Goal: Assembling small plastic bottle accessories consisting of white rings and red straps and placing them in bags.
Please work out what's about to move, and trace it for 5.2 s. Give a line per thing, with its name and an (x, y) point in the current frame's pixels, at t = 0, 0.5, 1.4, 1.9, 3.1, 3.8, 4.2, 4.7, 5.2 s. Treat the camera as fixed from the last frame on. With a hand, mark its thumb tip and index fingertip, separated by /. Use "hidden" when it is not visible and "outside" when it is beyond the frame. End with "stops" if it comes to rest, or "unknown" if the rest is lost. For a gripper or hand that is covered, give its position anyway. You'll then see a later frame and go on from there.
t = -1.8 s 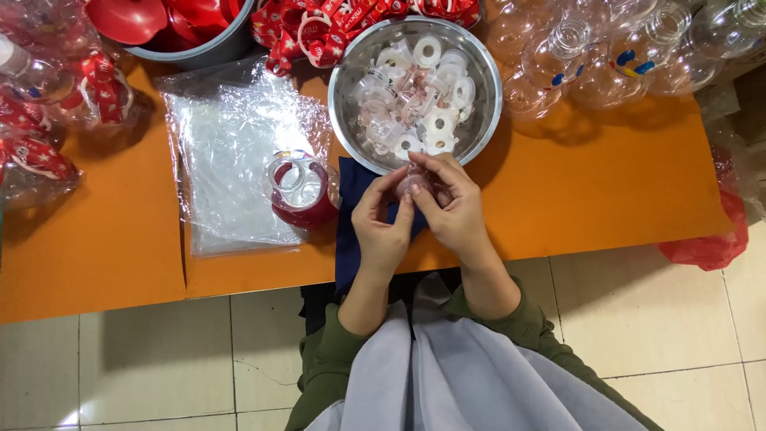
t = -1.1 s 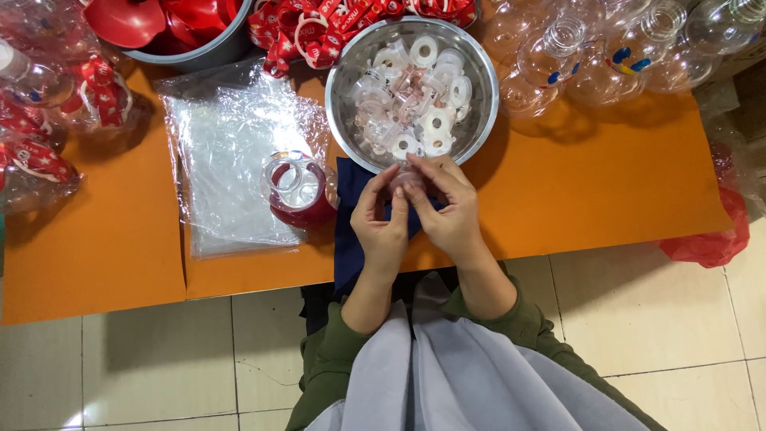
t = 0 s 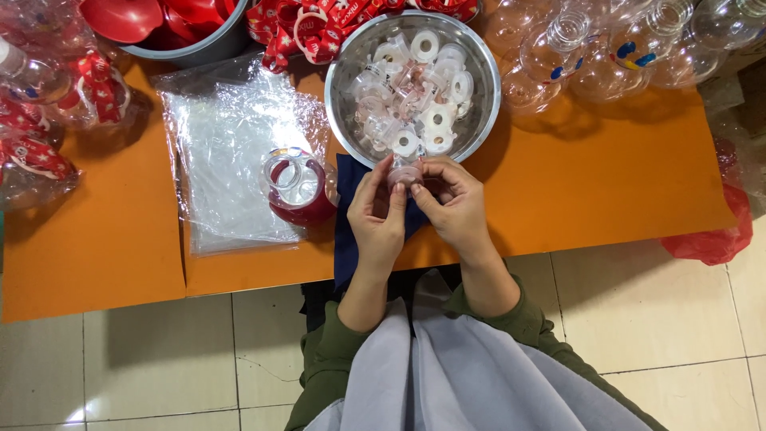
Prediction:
clear pinkish cap with white ring: (405, 175) (404, 175) (403, 172) (403, 173) (403, 171) (406, 174) (403, 170) (430, 202) (401, 171)
left hand: (401, 183)/(389, 154) (397, 184)/(390, 169) (396, 178)/(390, 163) (398, 179)/(391, 164) (397, 177)/(388, 158) (407, 187)/(393, 164) (409, 187)/(385, 160) (434, 219)/(416, 213) (413, 183)/(381, 170)
right hand: (411, 182)/(415, 174) (409, 185)/(415, 178) (408, 177)/(412, 174) (407, 179)/(413, 174) (408, 178)/(413, 157) (409, 177)/(414, 155) (408, 178)/(412, 166) (427, 202)/(449, 189) (456, 142)/(470, 146)

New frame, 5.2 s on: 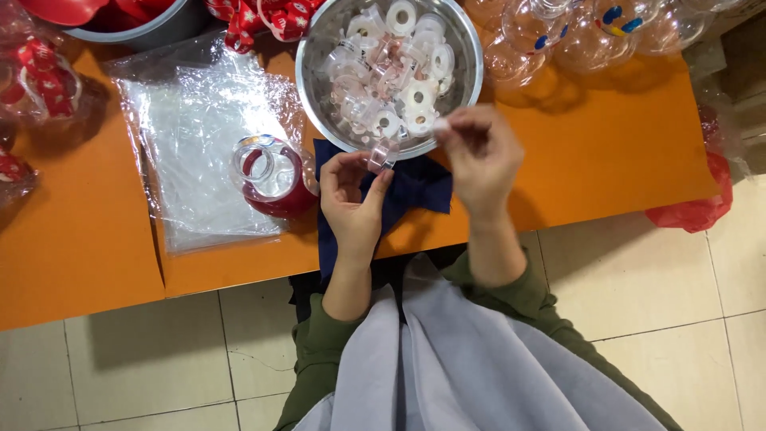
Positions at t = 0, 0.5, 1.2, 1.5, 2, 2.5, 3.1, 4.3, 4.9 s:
clear pinkish cap with white ring: (381, 157) (359, 154) (367, 164) (367, 173) (364, 176) (362, 176) (361, 175) (350, 183) (369, 199)
left hand: (394, 169)/(360, 157) (361, 165)/(336, 152) (366, 177)/(345, 160) (368, 186)/(346, 169) (362, 188)/(341, 171) (361, 188)/(341, 171) (360, 187)/(341, 171) (343, 202)/(325, 174) (378, 226)/(337, 184)
right hand: (436, 123)/(451, 128) (398, 75)/(398, 72) (386, 129)/(397, 106) (393, 103)/(395, 91) (371, 107)/(356, 96) (369, 132)/(366, 116) (382, 90)/(379, 84) (339, 100)/(337, 107) (384, 220)/(385, 220)

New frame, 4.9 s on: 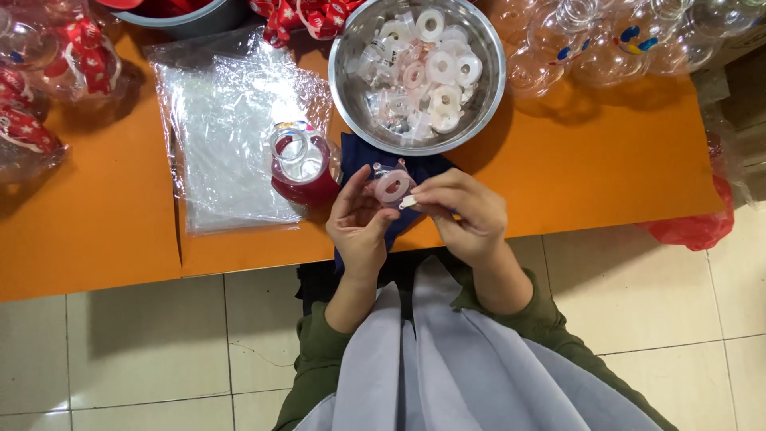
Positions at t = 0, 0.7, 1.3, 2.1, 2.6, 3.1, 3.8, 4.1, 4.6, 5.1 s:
clear pinkish cap with white ring: (393, 186) (414, 198) (408, 191) (399, 182) (401, 179) (405, 182) (404, 181) (401, 180) stops
left hand: (400, 211)/(362, 170) (423, 220)/(389, 182) (409, 203)/(388, 178) (392, 187)/(383, 172) (398, 188)/(387, 163) (403, 193)/(389, 164) (401, 188)/(391, 163) (400, 187)/(390, 164) (401, 185)/(388, 168) (400, 187)/(387, 171)
right hand: (411, 200)/(414, 199) (428, 194)/(423, 199) (420, 188)/(417, 194) (400, 189)/(402, 167) (406, 184)/(407, 162) (405, 192)/(410, 163) (403, 187)/(407, 164) (406, 185)/(406, 164) (401, 188)/(402, 170) (403, 188)/(403, 169)

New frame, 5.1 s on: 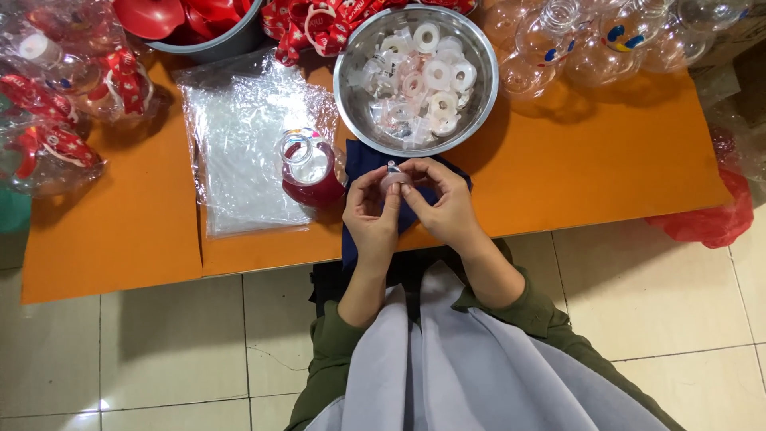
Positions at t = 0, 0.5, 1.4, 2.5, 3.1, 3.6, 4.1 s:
clear pinkish cap with white ring: (395, 181) (400, 184) (381, 216) (384, 203) (326, 157) (273, 146) (283, 145)
left hand: (398, 184)/(385, 169) (407, 206)/(368, 156) (404, 232)/(375, 193) (401, 217)/(377, 181) (322, 195)/(282, 172) (315, 157)/(267, 134) (301, 155)/(273, 130)
right hand: (401, 185)/(400, 167) (403, 187)/(404, 183) (396, 220)/(398, 186) (388, 200)/(389, 175) (318, 179)/(316, 127) (288, 156)/(252, 140) (293, 160)/(267, 136)

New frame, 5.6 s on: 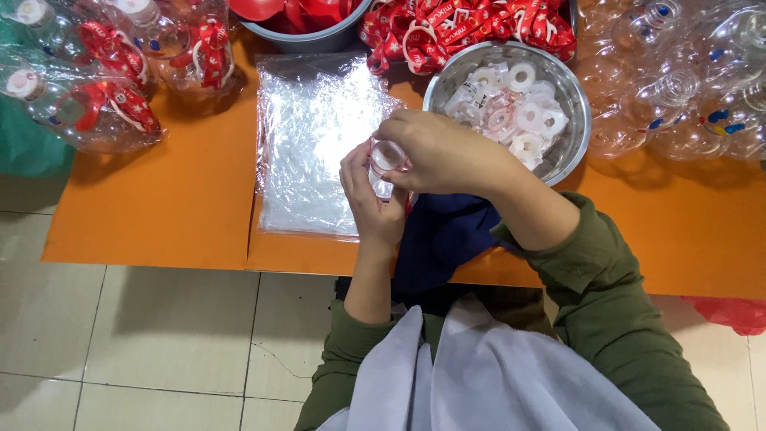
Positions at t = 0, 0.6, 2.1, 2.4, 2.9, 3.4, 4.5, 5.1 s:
clear pinkish cap with white ring: (387, 156) (384, 155) (507, 205) (519, 205) (481, 209) (499, 216) hidden hidden
left hand: (403, 170)/(378, 143) (403, 171)/(378, 142) (504, 208)/(498, 177) (518, 210)/(517, 180) (485, 206)/(480, 186) (507, 216)/(501, 190) (495, 176)/(512, 157) (502, 175)/(502, 158)
right hand: (390, 181)/(380, 145) (380, 175)/(386, 148) (521, 218)/(527, 177) (523, 208)/(527, 186) (531, 207)/(513, 188) (508, 210)/(509, 194) (514, 130)/(534, 119) (537, 155)/(541, 148)

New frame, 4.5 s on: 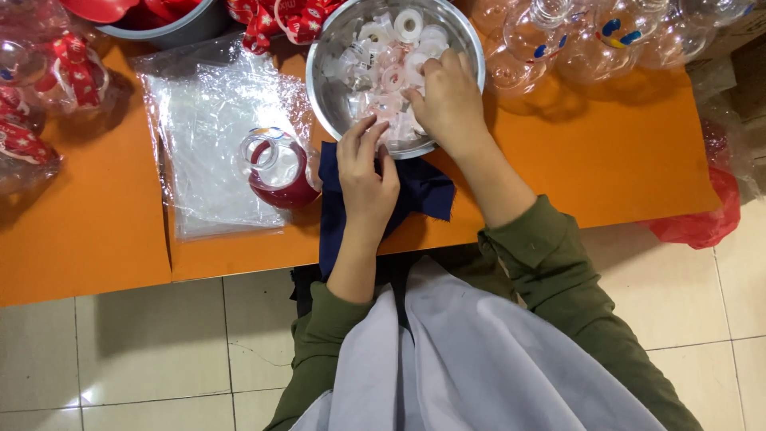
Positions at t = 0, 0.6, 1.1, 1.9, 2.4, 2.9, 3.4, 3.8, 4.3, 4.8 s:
clear cap with white ring: hidden (389, 99) (381, 169) (366, 179) (372, 170) (370, 171) (381, 171) (388, 170) (379, 167) (348, 171)
navy blue cloth: (409, 195) (409, 195) (409, 195) (395, 226) (385, 242) (390, 236) (389, 240) (392, 239) (389, 237) (384, 230)
left hand: (378, 146)/(386, 124) (372, 146)/(371, 127) (368, 174)/(363, 143) (365, 188)/(355, 172) (370, 187)/(368, 173) (366, 183)/(368, 171) (373, 183)/(376, 181) (383, 190)/(383, 187) (379, 183)/(379, 175) (361, 187)/(357, 183)
right hand: (405, 90)/(425, 74) (402, 118)/(404, 110) (402, 177)/(398, 158) (415, 196)/(426, 200) (364, 178)/(378, 186) (386, 156)/(394, 164) (384, 175)/(395, 182) (393, 171)/(403, 178) (389, 170)/(397, 164) (389, 172)/(387, 162)

